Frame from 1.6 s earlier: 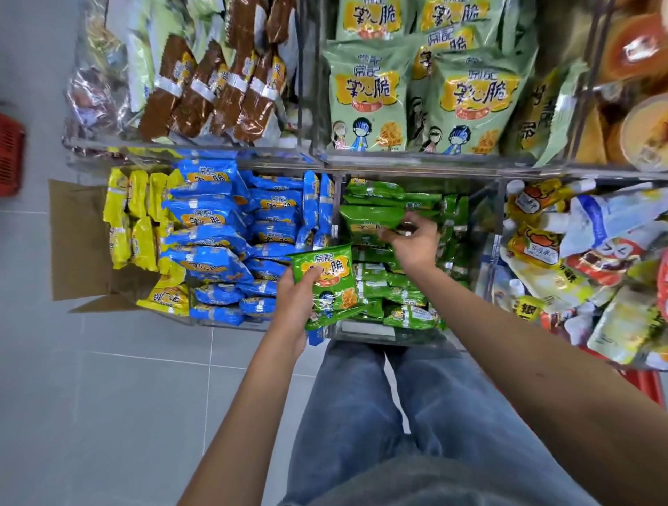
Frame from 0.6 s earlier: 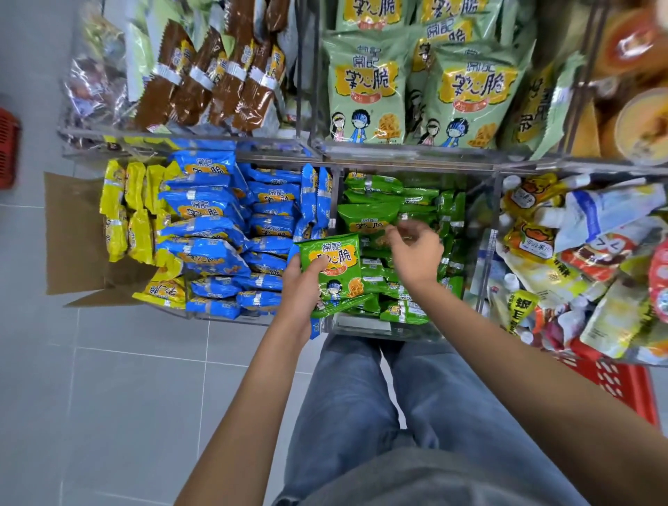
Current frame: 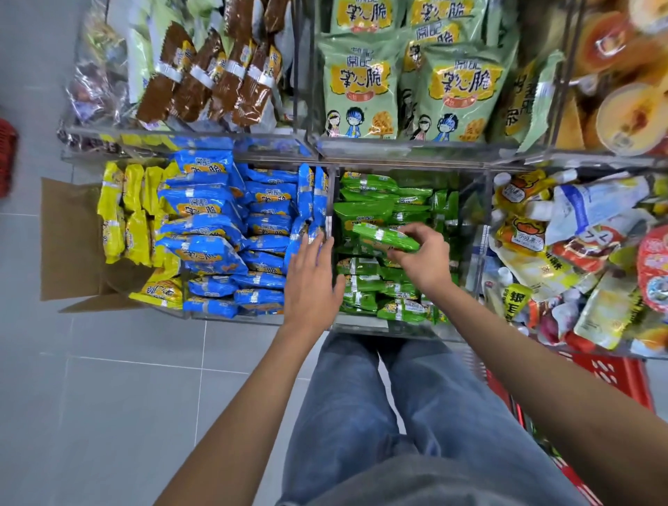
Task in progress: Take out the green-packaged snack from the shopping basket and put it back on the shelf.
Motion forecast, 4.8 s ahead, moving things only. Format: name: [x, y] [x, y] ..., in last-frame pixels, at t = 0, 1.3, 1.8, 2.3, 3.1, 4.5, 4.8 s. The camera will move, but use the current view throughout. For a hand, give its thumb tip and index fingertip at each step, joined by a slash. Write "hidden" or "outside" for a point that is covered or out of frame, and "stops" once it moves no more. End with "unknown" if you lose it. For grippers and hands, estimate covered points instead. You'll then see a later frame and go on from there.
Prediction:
green snack packet: [385, 237] [361, 244] [361, 244] hidden hidden hidden hidden
green snack packet: hidden hidden hidden [534, 440] [534, 440] [528, 425] [537, 423]
left hand: [340, 268]/[326, 231] [344, 310]/[331, 286] [300, 359]/[301, 343] [478, 480]/[477, 454] outside/[618, 501] [539, 422]/[533, 413] [545, 416]/[540, 418]
right hand: [386, 252]/[396, 233] [408, 307]/[415, 286] [402, 381]/[407, 363] outside outside [533, 425]/[528, 432] [541, 428]/[530, 425]

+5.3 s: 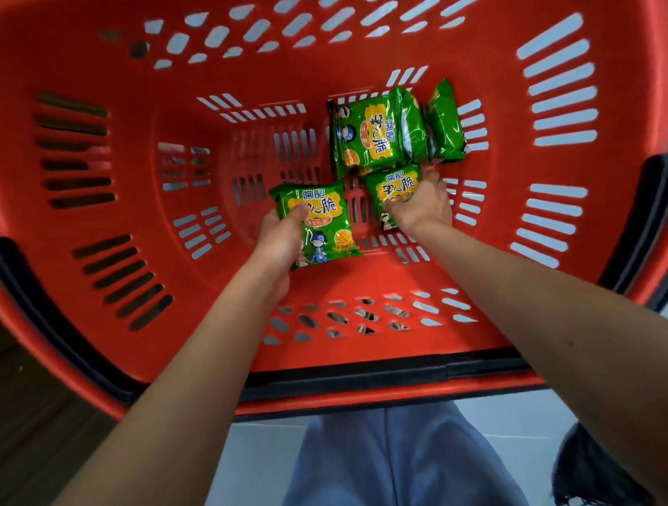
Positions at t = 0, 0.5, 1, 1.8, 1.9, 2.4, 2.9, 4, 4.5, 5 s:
green snack packet: [317, 222] [310, 227] [289, 204] hidden hidden hidden hidden hidden hidden hidden
green snack packet: [395, 195] [397, 209] [343, 227] [313, 223] [313, 224] [298, 222] hidden hidden hidden hidden
green snack packet: hidden [396, 182] [396, 182] [385, 201] [386, 205] [366, 210] [320, 210] [163, 251] hidden hidden
green snack packet: [369, 133] [369, 133] [369, 133] [369, 133] [369, 133] [369, 133] [369, 133] [405, 182] hidden hidden
left hand: [304, 202]/[305, 207] [297, 208]/[299, 210] [310, 176]/[331, 200] [315, 201]/[310, 204] [314, 202]/[309, 206] [303, 195]/[276, 203] [328, 193]/[324, 192] [238, 208]/[242, 206] unknown
right hand: [387, 199]/[431, 170] [391, 204]/[413, 196] [357, 203]/[373, 207] [377, 201]/[409, 199] [381, 200]/[408, 204] [363, 205]/[372, 199] [354, 162]/[334, 186] [380, 175]/[419, 181] unknown

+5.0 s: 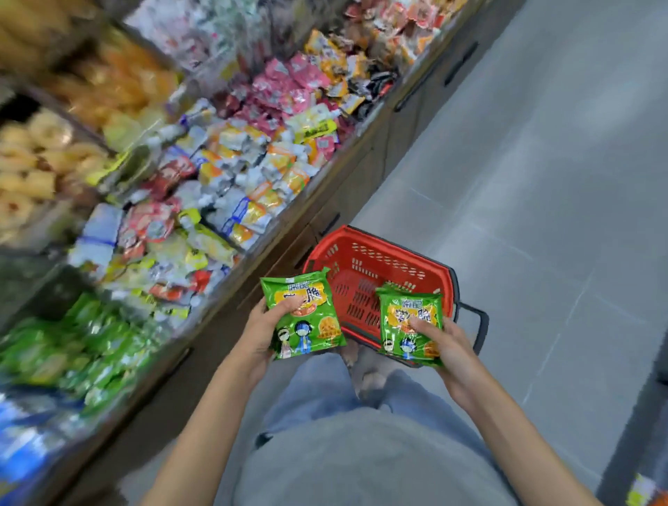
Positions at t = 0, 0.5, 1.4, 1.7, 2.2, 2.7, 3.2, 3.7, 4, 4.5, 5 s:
green snack packet: hidden hidden hidden hidden hidden hidden outside outside outside outside [42, 389]
green snack packet: [304, 313] outside outside outside outside outside outside [37, 379] [65, 384] stops
green snack packet: [410, 324] [272, 415] [80, 411] [43, 372] [63, 372] stops
left hand: [302, 303]/[305, 296] outside outside outside outside outside outside outside outside outside outside
right hand: [406, 320]/[403, 311] [264, 413]/[258, 409] [64, 414]/[78, 405] [40, 382]/[40, 359] [61, 374]/[69, 356] [12, 367]/[31, 348] outside [47, 385]/[47, 370] [74, 384]/[78, 363] [2, 400]/[29, 385] [10, 389]/[42, 364]

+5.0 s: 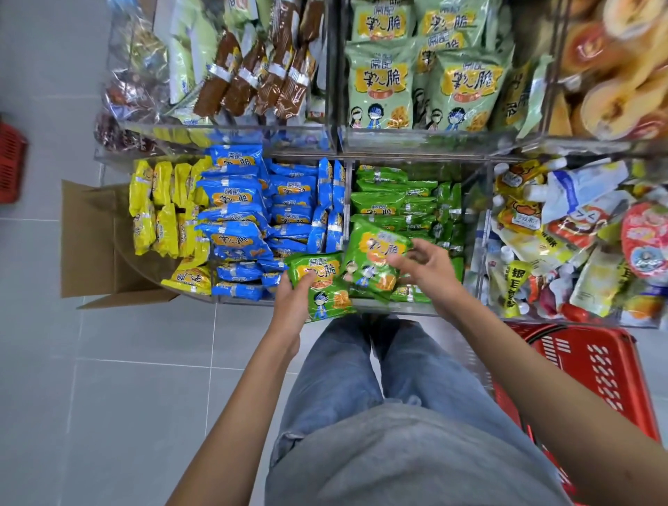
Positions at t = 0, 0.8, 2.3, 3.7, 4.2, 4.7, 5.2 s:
green snack packet: [320, 285] [328, 297] [380, 290] [376, 299] hidden hidden hidden
green snack packet: [374, 258] [375, 278] [375, 278] [375, 278] hidden hidden hidden
left hand: [312, 268]/[306, 263] [323, 286]/[316, 279] [361, 293]/[361, 243] [327, 322]/[320, 310] [357, 353]/[355, 339] [550, 496]/[544, 467] [601, 468]/[599, 461]
right hand: [385, 256]/[398, 244] [390, 278]/[405, 266] [381, 302]/[391, 255] [408, 297]/[412, 281] [433, 415]/[433, 404] outside outside

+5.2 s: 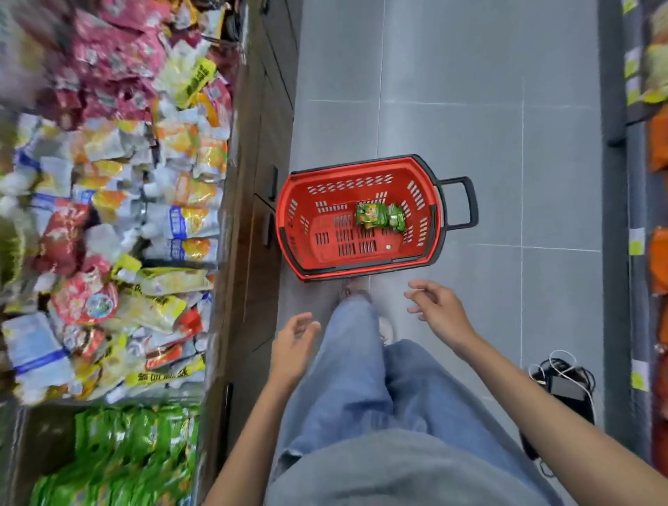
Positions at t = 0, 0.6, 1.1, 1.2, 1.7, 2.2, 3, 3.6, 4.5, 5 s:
green snack packet: [371, 215] [371, 215] [368, 213] [367, 213] [372, 217] [364, 230] [345, 236] [340, 235] hidden hidden
green snack packet: hidden hidden hidden hidden hidden [368, 212] [372, 213] [367, 220] [344, 235] [332, 233]
green snack packet: hidden hidden hidden hidden hidden hidden hidden [373, 208] [371, 216] [361, 227]
left hand: [317, 323]/[316, 317] [348, 236]/[341, 235] [355, 245]/[350, 248] [354, 247]/[349, 250] [356, 246]/[351, 247] [346, 233]/[343, 234] [344, 231]/[342, 228] [338, 230]/[337, 228] [347, 231]/[344, 231] [336, 229]/[329, 229]
right hand: [412, 294]/[406, 287] [380, 221]/[380, 225] [362, 210]/[364, 224] [362, 214]/[364, 224] [365, 217]/[372, 228] [363, 230]/[369, 230] [367, 218]/[369, 224] [368, 219]/[370, 221] [368, 218]/[366, 222] [364, 223]/[366, 226]

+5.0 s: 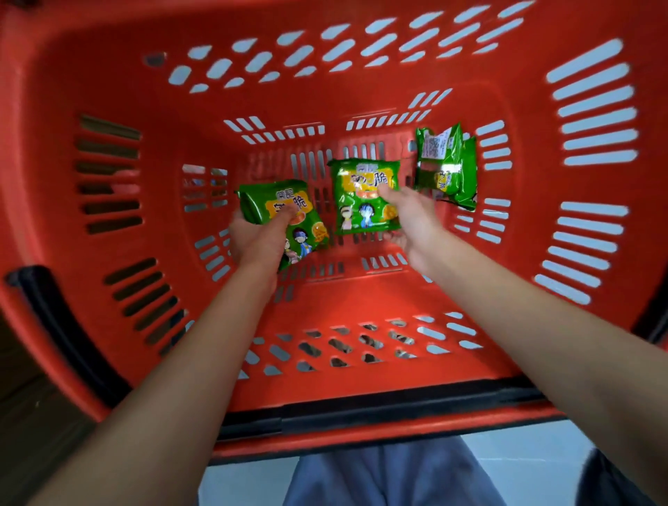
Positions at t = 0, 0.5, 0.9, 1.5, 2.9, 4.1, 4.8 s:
green snack packet: [366, 195] [339, 216] [338, 220] [319, 225] hidden hidden hidden
green snack packet: [438, 161] [438, 161] [438, 161] [382, 194] [317, 217] hidden hidden
green snack packet: [468, 172] [468, 172] [468, 172] [468, 172] [403, 175] hidden hidden
left hand: [297, 205]/[279, 202] [354, 178]/[346, 197] [344, 205]/[338, 202] [326, 211]/[321, 207] [316, 213]/[325, 206] unknown
right hand: [376, 185]/[378, 188] [351, 202]/[337, 199] [464, 166]/[420, 184] [382, 209]/[385, 197] [389, 180]/[436, 157] unknown

